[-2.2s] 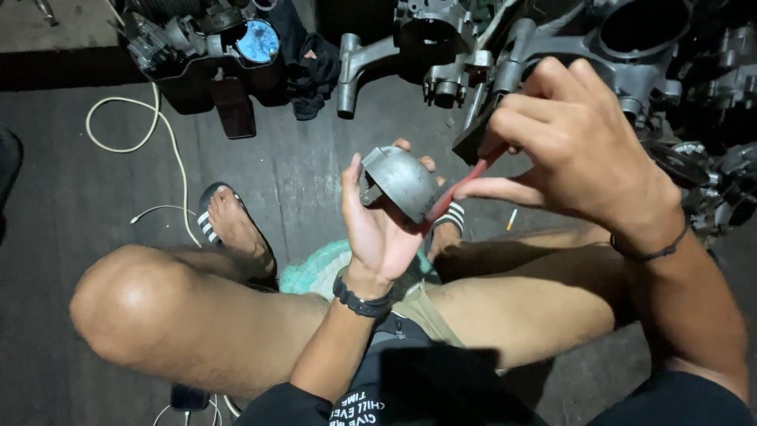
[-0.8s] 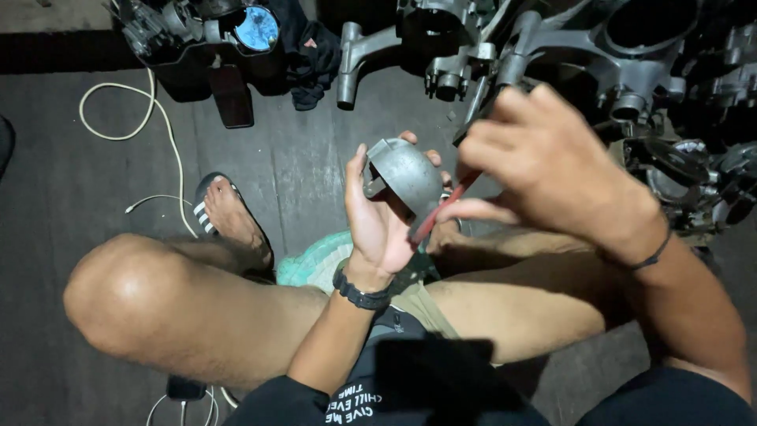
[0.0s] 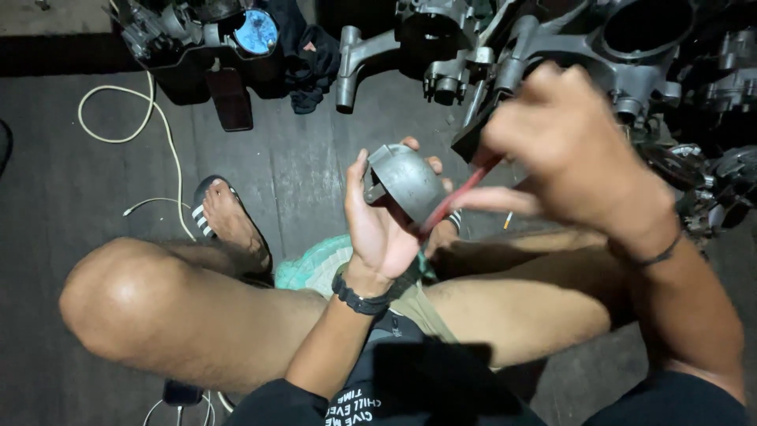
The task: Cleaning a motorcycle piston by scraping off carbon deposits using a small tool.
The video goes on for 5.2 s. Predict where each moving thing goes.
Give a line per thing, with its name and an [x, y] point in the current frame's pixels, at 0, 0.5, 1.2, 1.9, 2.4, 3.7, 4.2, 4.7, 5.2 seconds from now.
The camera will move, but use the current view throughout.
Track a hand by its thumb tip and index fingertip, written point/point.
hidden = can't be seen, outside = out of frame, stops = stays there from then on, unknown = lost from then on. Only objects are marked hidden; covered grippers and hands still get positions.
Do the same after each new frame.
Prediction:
gray dome-shaped metal engine part: [407, 182] [401, 180] [405, 181] [406, 181] [413, 187] [422, 192] [424, 195] stops
small red brush: [466, 186] [482, 163] [480, 153] [453, 192] [479, 162] [461, 185] [482, 155] [480, 143] [464, 167]
left hand: [361, 154]/[409, 144] [359, 152]/[406, 143] [357, 153]/[408, 141] [359, 154]/[410, 141] [369, 162]/[422, 146] [390, 172]/[438, 155] [390, 174]/[435, 157] [386, 174]/[429, 153] [399, 180]/[440, 158]
right hand: [453, 207]/[495, 160] [462, 186]/[515, 151] [473, 152]/[511, 137] [447, 198]/[474, 166] [468, 167]/[507, 151] [442, 193]/[482, 166] [468, 160]/[515, 144] [462, 147]/[505, 131] [446, 174]/[486, 154]

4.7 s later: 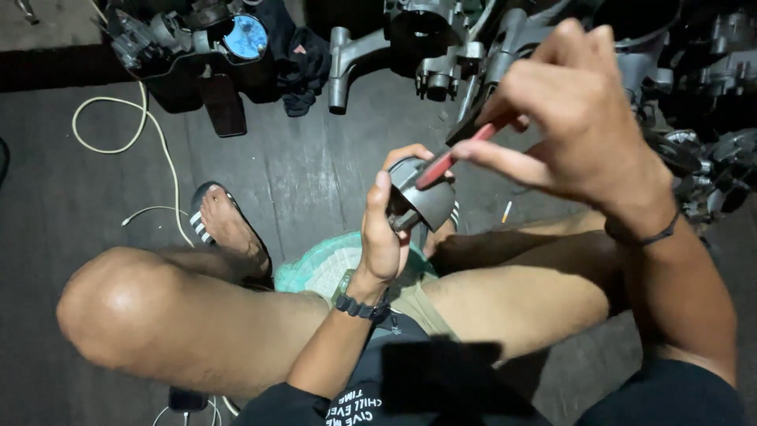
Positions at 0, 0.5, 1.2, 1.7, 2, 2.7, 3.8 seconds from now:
small red brush: [473, 141] [458, 165] [488, 137] [458, 171] [463, 167] [487, 145] [477, 172]
left hand: [380, 175]/[423, 152] [393, 181]/[434, 157] [397, 180]/[435, 155] [395, 185]/[438, 159] [401, 184]/[442, 160] [401, 186]/[439, 161] [406, 191]/[442, 167]
right hand: [455, 146]/[497, 128] [440, 173]/[479, 152] [473, 141]/[514, 129] [446, 175]/[482, 156] [448, 175]/[483, 154] [476, 157]/[507, 134] [468, 186]/[500, 156]

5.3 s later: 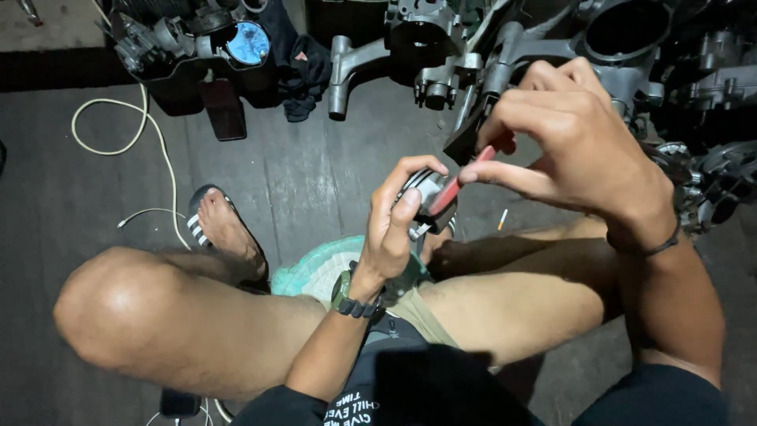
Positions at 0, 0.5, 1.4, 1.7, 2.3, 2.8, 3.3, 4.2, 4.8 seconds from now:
small red brush: [475, 167] [474, 174] [481, 169] [483, 159] [480, 161] [461, 190] [479, 163] [486, 161] [476, 172]
right hand: [466, 175]/[494, 151] [467, 186]/[489, 160] [472, 179]/[498, 154] [474, 169]/[500, 147] [469, 176]/[492, 154] [445, 207]/[473, 177] [471, 175]/[495, 152] [476, 170]/[503, 148] [468, 185]/[491, 157]

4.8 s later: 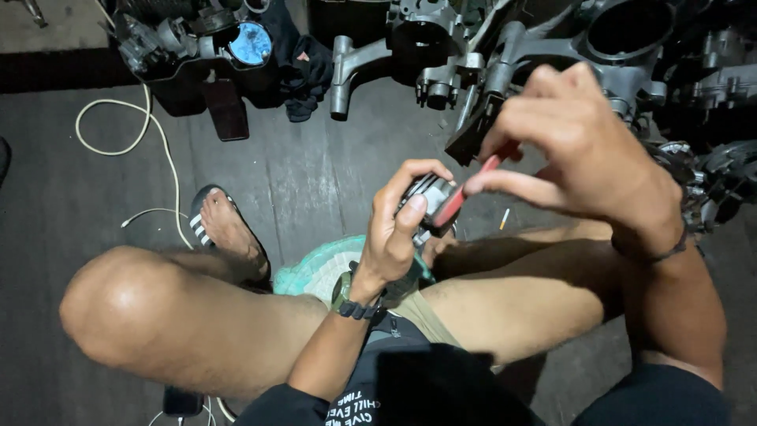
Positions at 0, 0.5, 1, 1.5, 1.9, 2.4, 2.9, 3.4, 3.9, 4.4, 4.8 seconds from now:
small red brush: [483, 173] [471, 191] [495, 161] [476, 178] [487, 167] [474, 180] [472, 192] [490, 163] [467, 191] [471, 189] [470, 184]
right hand: [474, 185]/[497, 158] [455, 206]/[482, 177] [485, 173]/[513, 148] [462, 197]/[490, 165] [474, 181]/[502, 155] [460, 200]/[486, 166] [453, 209]/[488, 176] [478, 171]/[506, 149] [447, 211]/[477, 178] [453, 204]/[485, 173] [452, 203]/[486, 171]

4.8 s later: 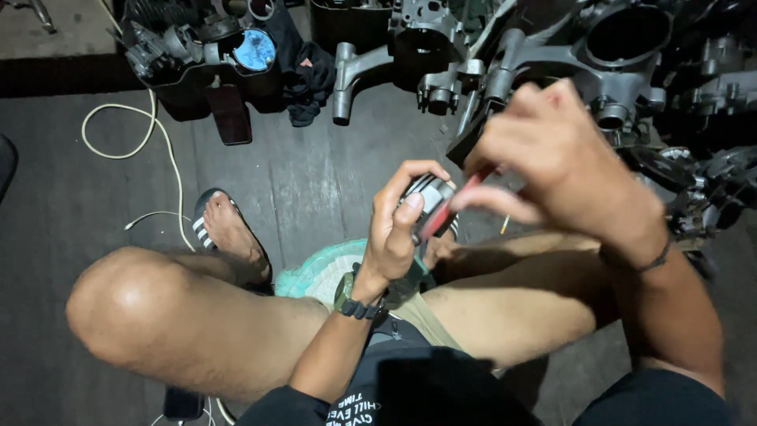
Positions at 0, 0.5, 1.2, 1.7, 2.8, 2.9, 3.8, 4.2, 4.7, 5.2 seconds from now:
gray dome-shaped metal engine part: [427, 205] [429, 207] [428, 205] [428, 203] [418, 194] [420, 195] [409, 190] [405, 188] [399, 188] [397, 184]
small red brush: [470, 185] [470, 193] [475, 182] [473, 185] [496, 160] [470, 195] [467, 189] [475, 177] [451, 201] [468, 172]
left hand: [419, 203]/[444, 177] [417, 204]/[445, 178] [419, 202]/[445, 177] [412, 200]/[442, 175] [381, 171]/[426, 160] [383, 170]/[428, 160] [366, 164]/[416, 153] [361, 163]/[408, 150] [357, 162]/[402, 149] [353, 159]/[400, 147]
right hand: [452, 204]/[486, 172] [449, 208]/[488, 177] [455, 203]/[491, 168] [449, 206]/[491, 172] [479, 174]/[514, 147] [451, 210]/[485, 180] [449, 212]/[482, 175] [462, 197]/[489, 159] [438, 217]/[463, 183] [451, 189]/[483, 156]

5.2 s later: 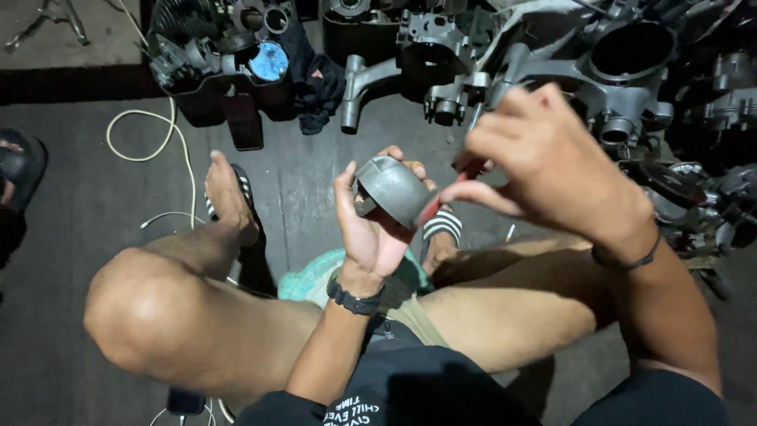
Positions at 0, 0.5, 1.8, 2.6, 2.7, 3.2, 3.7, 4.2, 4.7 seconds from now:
gray dome-shaped metal engine part: [393, 191] [403, 187] [402, 187] [405, 189] [403, 189] [405, 189] [405, 190] [409, 191] [401, 189]
small red brush: [461, 179] [471, 167] [467, 173] [463, 179] [461, 180] [465, 175] [459, 176] [474, 159] [457, 177]
left hand: [350, 166]/[396, 155] [362, 161]/[409, 153] [361, 165]/[406, 153] [364, 166]/[410, 154] [362, 166]/[408, 155] [362, 167]/[408, 154] [364, 168]/[409, 154] [369, 167]/[414, 155] [359, 167]/[405, 152]
right hand: [445, 196]/[476, 163] [452, 185]/[481, 151] [451, 189]/[480, 157] [447, 195]/[477, 162] [443, 198]/[475, 164] [448, 192]/[479, 161] [440, 197]/[473, 162] [463, 169]/[493, 137] [443, 193]/[477, 161]

